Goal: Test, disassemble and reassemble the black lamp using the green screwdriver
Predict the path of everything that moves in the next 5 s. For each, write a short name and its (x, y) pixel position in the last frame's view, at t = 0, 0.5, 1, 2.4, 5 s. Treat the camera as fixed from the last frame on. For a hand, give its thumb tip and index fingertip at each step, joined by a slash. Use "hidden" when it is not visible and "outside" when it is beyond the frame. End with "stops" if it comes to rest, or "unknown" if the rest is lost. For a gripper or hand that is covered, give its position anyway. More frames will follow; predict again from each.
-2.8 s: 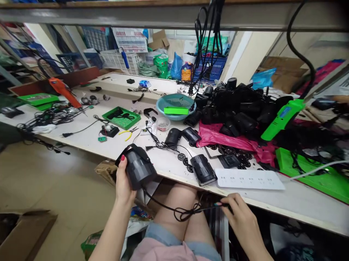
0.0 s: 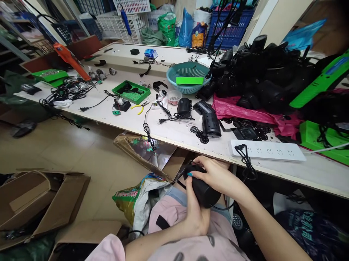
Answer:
black lamp with power cord: (203, 186) (203, 192) (206, 194) (206, 195) (207, 135)
left hand: (190, 177)/(200, 173) (189, 181)/(201, 176) (189, 183)/(201, 177) (192, 182)/(203, 175) (200, 121)/(204, 122)
right hand: (193, 172)/(193, 164) (192, 177)/(192, 168) stops

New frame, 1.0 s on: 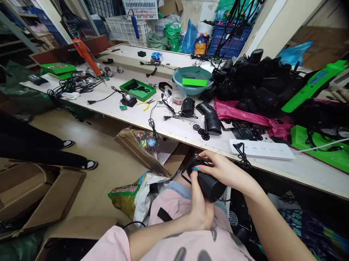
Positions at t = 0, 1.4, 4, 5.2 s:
black lamp with power cord: (209, 180) (209, 180) (210, 130) (231, 119)
left hand: (193, 171)/(204, 167) (195, 170)/(206, 164) (204, 116)/(208, 119) (229, 110)/(227, 114)

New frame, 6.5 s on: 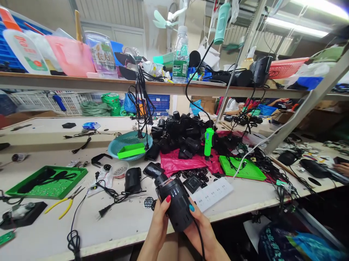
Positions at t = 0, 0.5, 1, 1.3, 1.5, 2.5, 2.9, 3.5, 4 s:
black lamp with power cord: (176, 203) (175, 204) (175, 205) (175, 206) (178, 205) (176, 210) outside outside outside
left hand: (168, 194)/(171, 187) (169, 193)/(171, 187) (167, 190)/(173, 187) (162, 185)/(177, 187) (162, 186)/(177, 188) (162, 189)/(177, 188) (159, 258)/(163, 249) outside outside
right hand: (190, 207)/(178, 191) (188, 210)/(179, 192) (186, 214)/(181, 192) (186, 214)/(182, 193) (185, 214)/(181, 193) (186, 220)/(182, 196) outside/(171, 247) outside/(178, 255) outside

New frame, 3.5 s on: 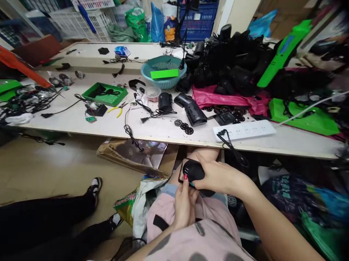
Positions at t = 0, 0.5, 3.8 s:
black lamp with power cord: (193, 172) (193, 175) (191, 132)
left hand: (187, 175)/(188, 174) (186, 181)/(191, 178) (185, 121)/(189, 122)
right hand: (197, 181)/(197, 152) (198, 190)/(196, 158) unknown

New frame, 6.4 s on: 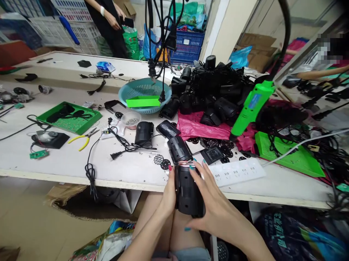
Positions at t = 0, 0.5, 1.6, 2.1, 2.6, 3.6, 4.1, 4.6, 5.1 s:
black lamp with power cord: (188, 190) (182, 186) (178, 188) (157, 243) (175, 260) outside outside (173, 252) (177, 230)
black lamp half-shell cover: (190, 190) (246, 172) (283, 180) stops
left hand: (171, 166)/(183, 163) (169, 163)/(185, 163) (167, 170)/(180, 172) (139, 239)/(149, 222) outside/(163, 240) outside/(165, 243) outside/(163, 239) (148, 249)/(160, 227) (159, 212)/(176, 207)
right hand: (189, 216)/(192, 171) (234, 188)/(257, 159) (213, 171)/(213, 169) unknown

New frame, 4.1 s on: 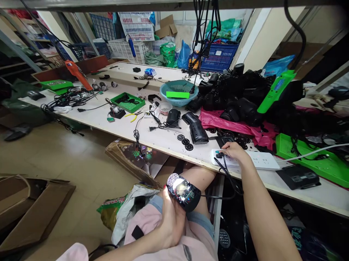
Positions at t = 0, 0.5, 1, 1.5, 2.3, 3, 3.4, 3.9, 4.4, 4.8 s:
black lamp with power cord: (183, 192) (184, 184) (189, 172) (194, 168) (198, 166) (199, 166) (199, 164) (199, 166) (198, 165) (201, 166)
left hand: (169, 186)/(177, 179) (169, 175)/(177, 171) (178, 158)/(189, 161) (184, 152)/(192, 157) (190, 151)/(200, 151) (193, 152)/(198, 153) (190, 150)/(197, 154) (189, 151)/(200, 156) (205, 167)/(201, 154) (209, 172)/(206, 157)
right hand: (218, 147)/(222, 151) (218, 147)/(220, 150) (224, 155)/(222, 155) (208, 169)/(204, 167) (212, 174)/(209, 170) (199, 176)/(195, 180) (198, 174)/(203, 179) (202, 173)/(202, 171) (215, 168)/(214, 167) (213, 159)/(210, 160)

